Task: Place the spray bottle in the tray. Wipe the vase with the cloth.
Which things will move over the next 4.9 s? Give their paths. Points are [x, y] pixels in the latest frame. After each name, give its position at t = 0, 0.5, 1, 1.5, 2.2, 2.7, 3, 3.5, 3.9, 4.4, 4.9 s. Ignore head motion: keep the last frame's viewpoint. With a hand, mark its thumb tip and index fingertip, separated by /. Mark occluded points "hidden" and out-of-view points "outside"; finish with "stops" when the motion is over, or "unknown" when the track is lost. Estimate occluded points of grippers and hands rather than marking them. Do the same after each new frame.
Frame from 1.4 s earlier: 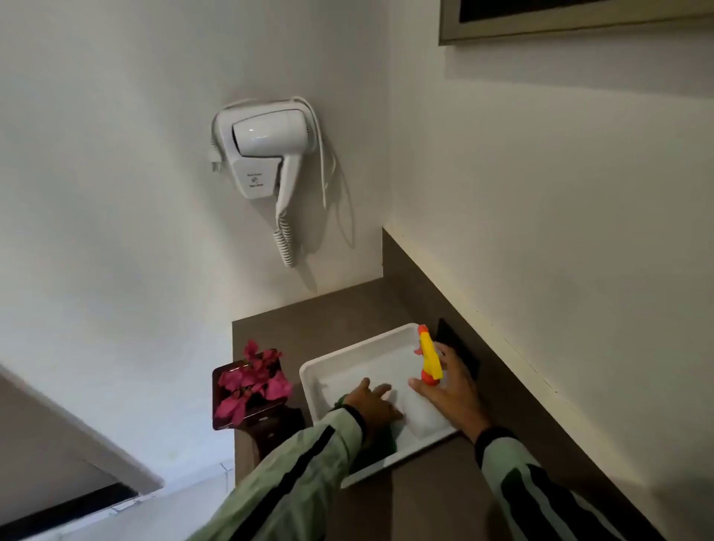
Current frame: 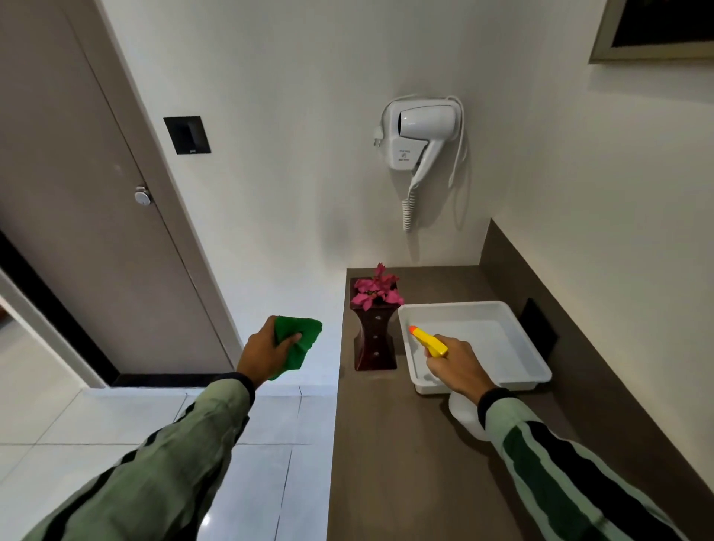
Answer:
spray bottle with yellow nozzle: [460, 385] [461, 379] [498, 340] [505, 344] stops
green cloth: [293, 340] [301, 340] [317, 360] [331, 366] [388, 357] [400, 340] [383, 337] [382, 348] [373, 351] [384, 354] [364, 373]
left hand: [298, 336]/[288, 328] [307, 332]/[297, 329] [325, 347]/[315, 344] [336, 352]/[332, 345] [341, 303]/[334, 284] [360, 307]/[357, 272] stops
right hand: [432, 357]/[433, 361] [433, 350]/[435, 355] [489, 325]/[504, 319] [437, 337]/[451, 345] [383, 363]/[395, 357] [393, 362]/[411, 325] [374, 358]/[386, 324] [374, 371]/[383, 332] [365, 371]/[364, 337] [371, 377]/[369, 352] [363, 375]/[350, 370]

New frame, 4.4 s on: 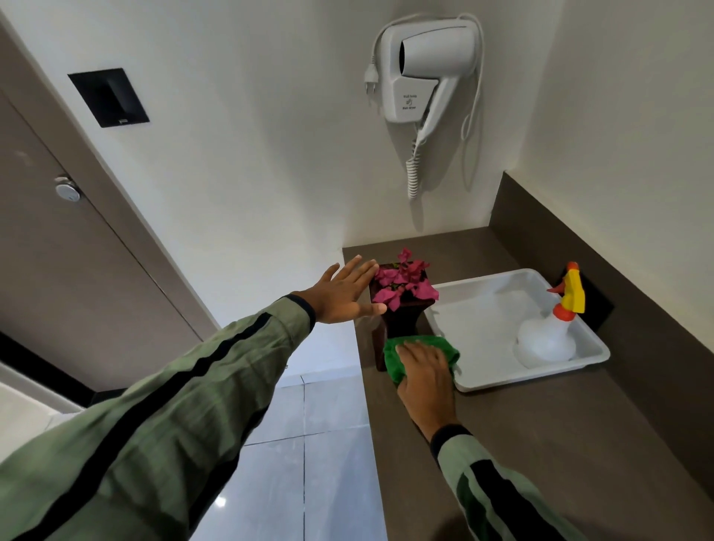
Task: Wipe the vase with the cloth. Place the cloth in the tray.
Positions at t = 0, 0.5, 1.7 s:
green cloth: [418, 356] [399, 382] [486, 344]
left hand: [382, 305]/[375, 263] [385, 302]/[373, 260] [480, 355]/[469, 347]
right hand: [408, 386]/[400, 356] [398, 385]/[381, 381] [497, 340]/[493, 339]

